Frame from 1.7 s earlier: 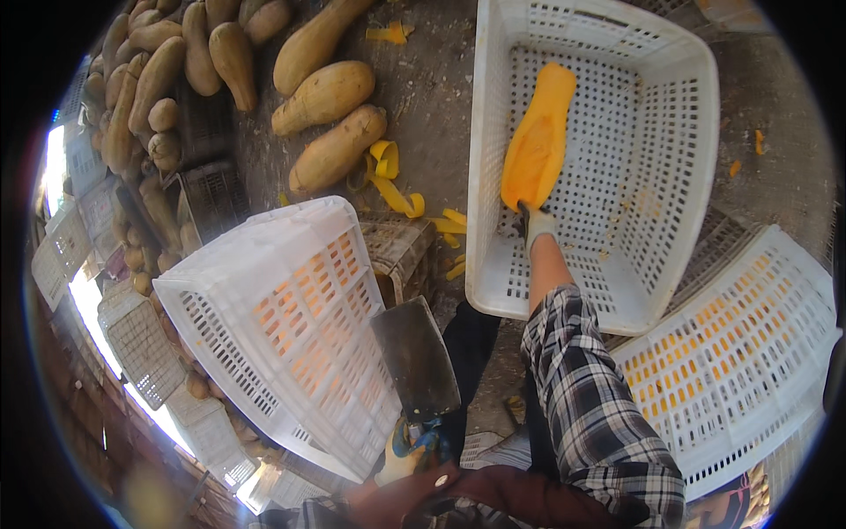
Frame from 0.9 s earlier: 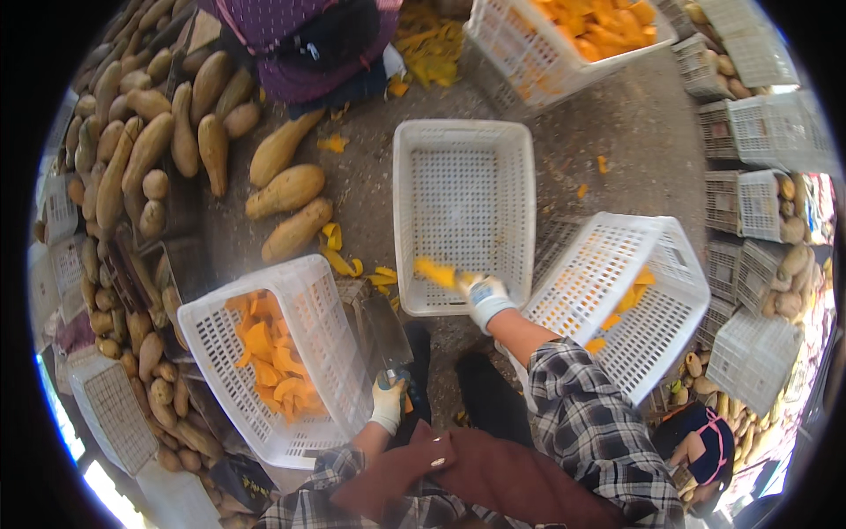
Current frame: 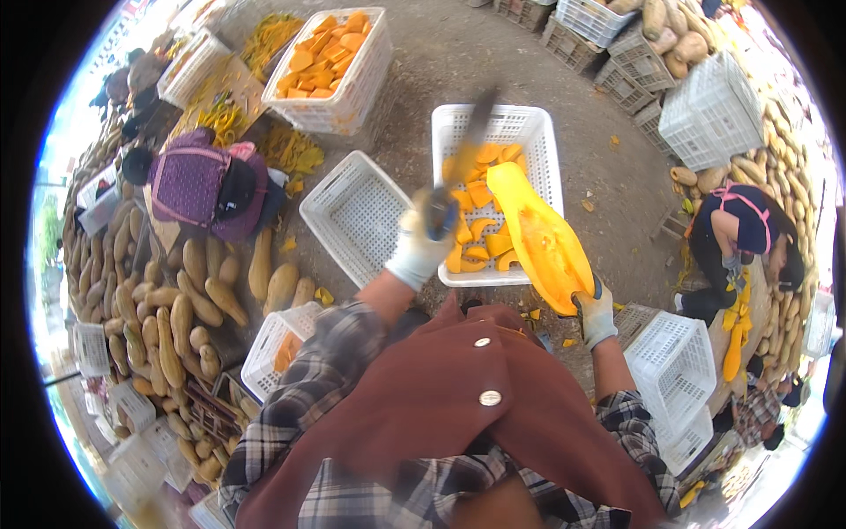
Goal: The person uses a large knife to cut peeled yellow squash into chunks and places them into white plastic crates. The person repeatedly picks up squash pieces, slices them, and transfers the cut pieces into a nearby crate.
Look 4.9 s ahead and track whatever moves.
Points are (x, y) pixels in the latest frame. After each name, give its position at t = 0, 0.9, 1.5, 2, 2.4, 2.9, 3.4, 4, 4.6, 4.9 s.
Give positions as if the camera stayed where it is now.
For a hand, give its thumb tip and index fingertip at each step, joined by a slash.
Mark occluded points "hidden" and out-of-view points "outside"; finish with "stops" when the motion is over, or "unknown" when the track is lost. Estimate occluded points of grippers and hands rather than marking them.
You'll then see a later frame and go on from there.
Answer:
large cleaver knife: (468, 143) (508, 123) (524, 239) (524, 257) (518, 157) (459, 207) (548, 279) (565, 350) (593, 365) (587, 358)
peeled squash half: (542, 241) (560, 241) (561, 236) (571, 239) (556, 186) hidden hidden hidden hidden hidden
left hand: (450, 226)/(442, 202) (490, 214)/(487, 194) (493, 262)/(490, 244) (497, 276)/(491, 258) (492, 236)/(489, 222) (434, 235)/(432, 230) (509, 289)/(509, 284) (530, 370)/(530, 364) (556, 383)/(560, 374) (553, 372)/(556, 362)
right hand: (575, 293)/(576, 276) (587, 276)/(591, 254) (586, 256)/(589, 237) (586, 241)/(594, 234) (581, 234)/(601, 222) (490, 435)/(494, 440) (490, 444)/(490, 446) (582, 472)/(592, 478) (578, 493)/(584, 503) (563, 498)/(563, 505)

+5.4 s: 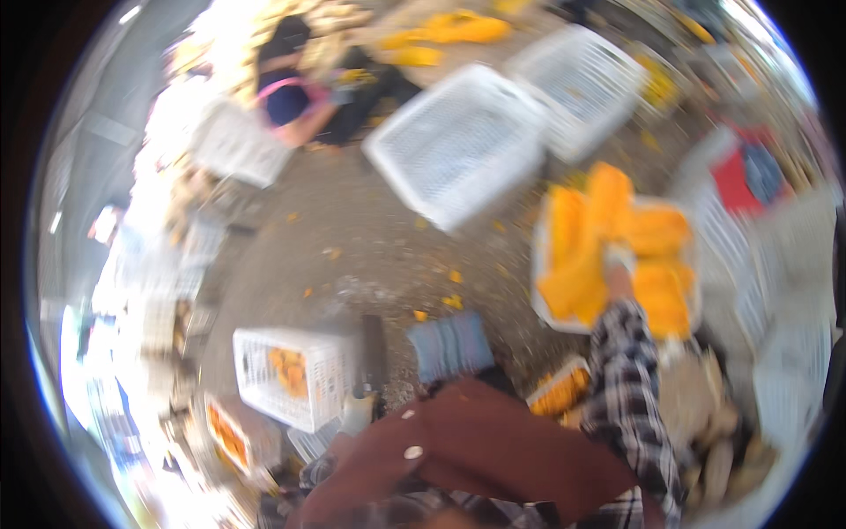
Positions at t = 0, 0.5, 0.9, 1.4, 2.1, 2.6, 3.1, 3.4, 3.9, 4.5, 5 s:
large cleaver knife: (373, 349) (370, 360) (380, 345) (377, 331) (243, 382) (221, 411) (260, 405) (207, 398) (224, 394) (259, 406) (247, 403)
long peeled squash slab: (592, 241) (595, 243) (601, 248) (464, 283) (294, 378) (285, 366) (278, 352) (267, 349) (256, 348) (251, 354) (254, 354)
left hand: (376, 391)/(372, 385) (383, 390)/(383, 394) (392, 375)/(392, 378) (389, 355)/(395, 353) (258, 403)/(261, 392) (239, 426)/(238, 425) (268, 415)/(270, 416) (234, 420)/(230, 418) (249, 420)/(247, 419) (267, 424)/(268, 423) (259, 424)/(260, 423)
right hand: (607, 249)/(612, 246) (616, 223)/(608, 222) (607, 239)/(597, 240) (472, 281)/(454, 267) (275, 365)/(277, 342) (280, 365)/(284, 353) (263, 354)/(268, 341) (252, 352)/(257, 339) (244, 352)/(249, 342) (235, 360)/(240, 351) (239, 359)/(245, 353)

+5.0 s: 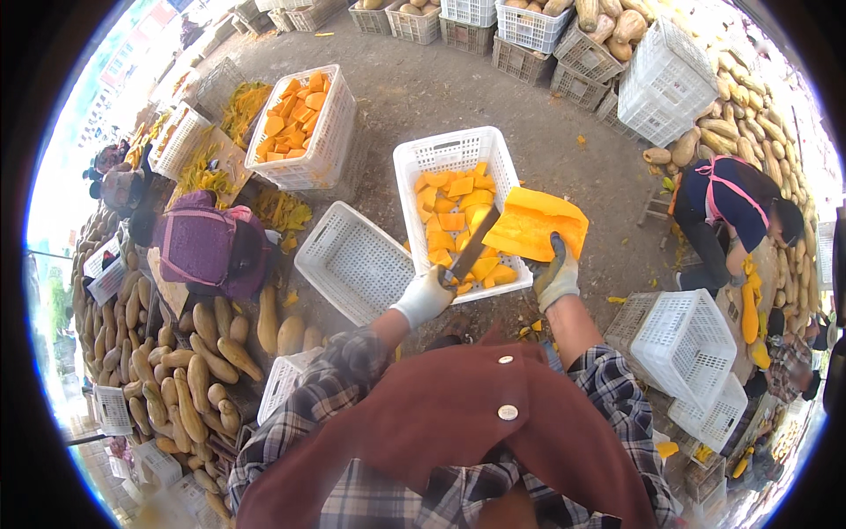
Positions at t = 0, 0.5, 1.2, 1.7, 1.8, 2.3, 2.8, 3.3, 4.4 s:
large cleaver knife: (476, 242) (479, 235) (411, 137) (434, 222) (440, 202) (578, 291) (575, 334) (567, 347) (580, 354)
long peeled squash slab: (535, 226) (532, 222) (524, 213) hidden hidden hidden hidden hidden hidden
left hand: (453, 276)/(446, 267) (462, 289)/(459, 280) (413, 234)/(406, 219) (425, 259)/(425, 261) (431, 238)/(429, 236) (549, 320)/(547, 311) (547, 366)/(545, 360) (537, 377)/(538, 375) (553, 376)/(553, 369)
right hand: (554, 232)/(550, 226) (547, 222)/(545, 216) (540, 201)/(543, 194) (591, 356)/(590, 357) (591, 402)/(588, 405) (615, 473)/(610, 474) (631, 491)/(636, 489) (631, 482)/(636, 478) (621, 495)/(629, 504)

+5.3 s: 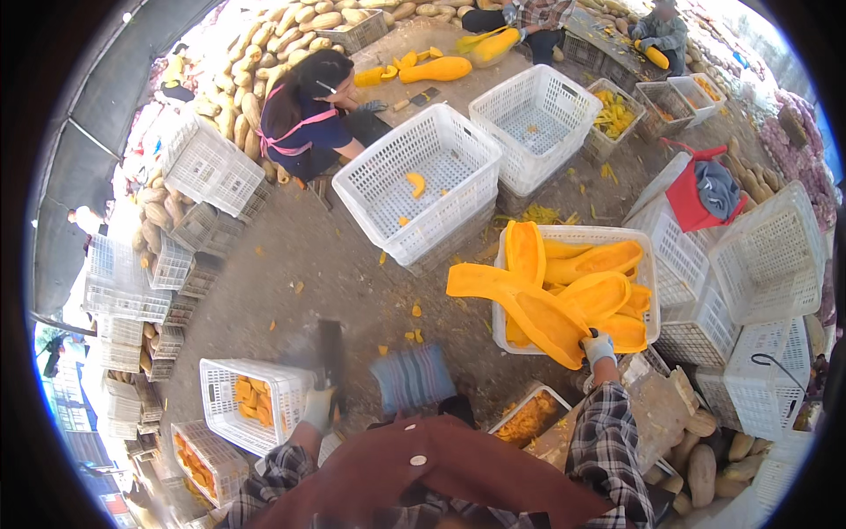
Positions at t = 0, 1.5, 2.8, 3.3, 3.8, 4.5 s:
large cleaver knife: (330, 353) (321, 307) (146, 439) (151, 430) (172, 422) (183, 425)
long curved peeled squash half: (529, 309) (409, 364) (199, 401) (194, 392) stops
left hand: (338, 389)/(338, 383) (334, 338)/(342, 334) (188, 450)/(186, 450) (192, 445)/(189, 444) (198, 447)/(195, 446) (209, 448)/(206, 445)
right hand: (581, 342)/(587, 333) (502, 397)/(499, 361) (222, 391)/(217, 373) (215, 383)/(206, 365) (211, 384)/(203, 367) (204, 386)/(196, 371)

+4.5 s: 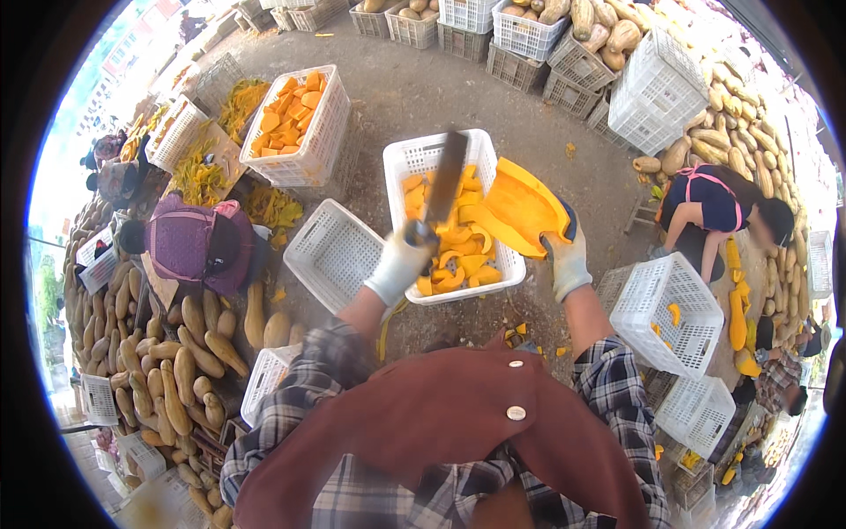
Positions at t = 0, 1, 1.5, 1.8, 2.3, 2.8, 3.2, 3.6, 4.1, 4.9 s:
large cleaver knife: (446, 177) (396, 153) (424, 217) (453, 202) (593, 306) (581, 359) (569, 347) (574, 334) (472, 158) (460, 239)
broad peeled squash half: (613, 484) (613, 484) (613, 484) (613, 484) (613, 484) (597, 476) (581, 502) (601, 506) (561, 310) (526, 246)
left hand: (436, 245)/(427, 229) (393, 241)/(389, 226) (418, 251)/(417, 252) (443, 232)/(441, 229) (564, 330)/(560, 326) (558, 391)/(554, 382) (544, 375)/(544, 366) (541, 373)/(538, 358) (463, 273)/(450, 251) (447, 277)/(437, 269)
right hand: (541, 233)/(550, 208) (521, 202)/(534, 192) (574, 351)/(584, 343) (542, 474)/(540, 477) (602, 495)/(606, 498) (621, 483)/(626, 477) (596, 516)/(601, 509) outside/(599, 522) (583, 360)/(594, 333) (555, 275)/(562, 251)

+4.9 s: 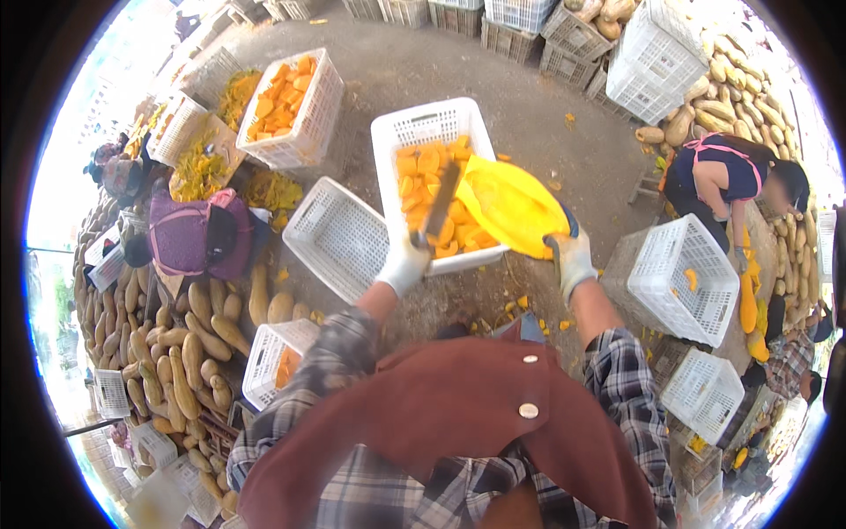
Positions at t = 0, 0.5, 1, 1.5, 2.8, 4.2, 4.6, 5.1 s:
large cleaver knife: (443, 200) (431, 162) (467, 191) (410, 147) (429, 174) (572, 251) (548, 314) (552, 312)
broad peeled squash half: (513, 206) (512, 195) (503, 187) (493, 166) (491, 178) hidden hidden hidden
long narrow peeled squash half: (639, 444) (639, 444) (639, 444) (639, 444) (639, 444) (639, 444) (624, 437) (626, 469)
left hand: (430, 238)/(422, 231) (423, 218)/(415, 211) (448, 241)/(444, 236) (426, 225)/(415, 209) (430, 227)/(425, 219) (547, 282)/(541, 277) (524, 348)/(524, 342) (527, 345)/(527, 338)
right hand: (543, 234)/(550, 209) (538, 209)/(542, 183) (529, 192)/(527, 173) (510, 172)/(516, 164) (497, 186)/(502, 177) (601, 449)/(607, 452) (643, 419)/(642, 414) (637, 465)/(640, 457)

